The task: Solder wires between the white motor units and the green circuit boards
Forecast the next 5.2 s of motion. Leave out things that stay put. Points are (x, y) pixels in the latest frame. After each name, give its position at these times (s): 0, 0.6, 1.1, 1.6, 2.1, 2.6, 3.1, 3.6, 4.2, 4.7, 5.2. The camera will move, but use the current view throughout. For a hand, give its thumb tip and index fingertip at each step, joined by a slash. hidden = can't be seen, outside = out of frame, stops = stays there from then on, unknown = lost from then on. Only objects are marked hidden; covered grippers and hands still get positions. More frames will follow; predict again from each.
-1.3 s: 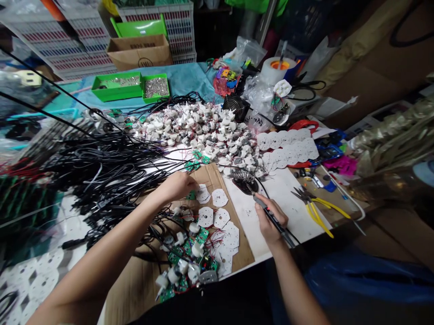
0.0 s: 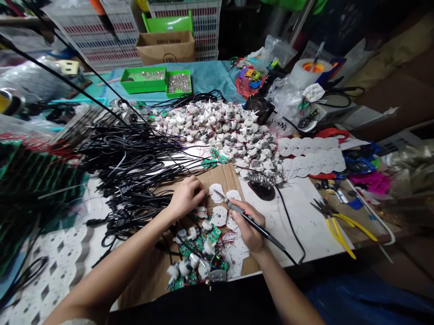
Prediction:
soldering iron: (252, 222) (248, 219) (246, 219) (245, 220) (251, 218) (253, 217) (252, 217) (251, 216) (249, 215) stops
left hand: (204, 188)/(201, 193) (204, 189)/(201, 192) (204, 189)/(201, 192) (203, 189)/(201, 192) (201, 184)/(200, 188) (210, 187)/(211, 191) (207, 183)/(208, 185) (204, 180)/(204, 183) (209, 182)/(207, 186) stops

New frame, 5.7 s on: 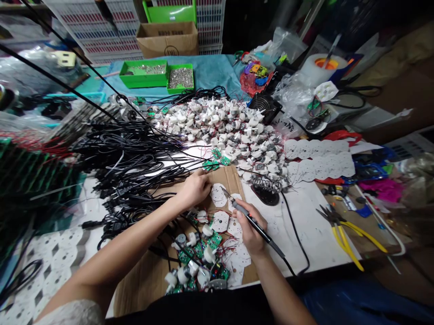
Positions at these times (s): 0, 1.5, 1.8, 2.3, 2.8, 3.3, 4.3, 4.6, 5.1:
white motor unit: hidden hidden hidden (204, 129) (192, 175) hidden hidden hidden hidden
left hand: (208, 184)/(207, 188) (205, 144)/(207, 138) (208, 140)/(209, 141) (206, 139)/(203, 142) (201, 179)/(197, 180) (205, 187)/(205, 189) (207, 191)/(207, 195) stops
right hand: (240, 211)/(236, 200) (247, 209)/(242, 199) (248, 209)/(243, 198) (249, 209)/(243, 199) (246, 210)/(241, 199) (244, 210)/(240, 200) (235, 213)/(231, 202) stops

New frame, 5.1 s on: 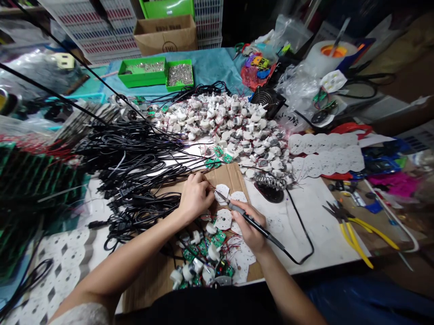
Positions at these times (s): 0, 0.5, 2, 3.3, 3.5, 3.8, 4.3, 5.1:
soldering iron: (251, 220) (252, 220) (258, 223) (257, 224) (257, 224) (259, 224) (273, 231) (269, 233)
green circuit board with black cable: hidden (210, 163) (210, 163) (216, 162) (209, 168) (217, 163) (213, 190) (218, 192)
white motor unit: hidden hidden (212, 203) (196, 201) stops
left hand: (210, 190)/(209, 193) (209, 190)/(209, 193) (209, 204)/(210, 206) (197, 169)/(195, 172) (203, 179)/(197, 178) (195, 176)/(187, 174) (216, 197)/(214, 185) (199, 166)/(202, 165)
right hand: (237, 211)/(231, 201) (237, 212)/(232, 202) (243, 209)/(238, 199) (243, 209)/(242, 196) (244, 209)/(243, 197) (246, 210)/(244, 198) (260, 217)/(258, 203) (255, 219)/(254, 206)

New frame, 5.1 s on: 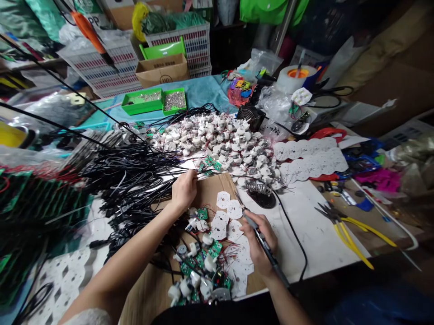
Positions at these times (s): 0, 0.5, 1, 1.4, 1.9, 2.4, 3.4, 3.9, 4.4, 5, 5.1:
soldering iron: (261, 238) (269, 241) (299, 247) (299, 243) (291, 239) (291, 240) (248, 233) (248, 235) (251, 231) stops
green circuit board with black cable: (213, 203) (216, 204) (215, 203) (216, 197) (204, 205) (207, 208) (210, 212) (210, 212) (210, 212) (205, 212) (205, 212)
left hand: (194, 179)/(197, 178) (211, 192)/(206, 198) (223, 191)/(219, 191) (223, 187)/(220, 188) (216, 197)/(212, 198) (215, 197)/(211, 199) (210, 197)/(210, 201) (210, 197)/(210, 201) (210, 197)/(210, 201) (213, 201)/(214, 201) (212, 200)/(213, 202)
right hand: (247, 225)/(245, 213) (256, 230)/(253, 216) (285, 227)/(281, 219) (283, 222)/(280, 214) (276, 220)/(273, 211) (275, 220)/(274, 211) (235, 218)/(230, 211) (234, 219)/(229, 212) (238, 218)/(233, 211) stops

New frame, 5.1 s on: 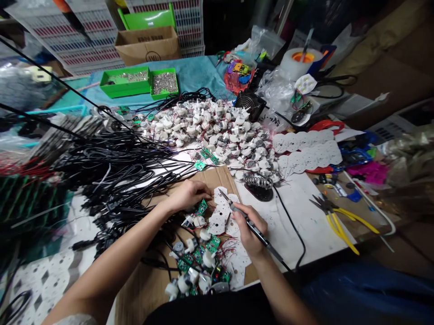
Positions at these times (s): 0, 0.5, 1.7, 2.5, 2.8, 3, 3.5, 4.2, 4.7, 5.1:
white motor unit: hidden hidden hidden hidden hidden (192, 144) (199, 178) hidden hidden hidden
left hand: (209, 194)/(210, 196) (211, 189)/(208, 191) (209, 189)/(209, 191) (197, 159)/(196, 160) (196, 156)/(192, 158) (192, 149)/(190, 150) (197, 181)/(197, 181) (210, 190)/(208, 192) stops

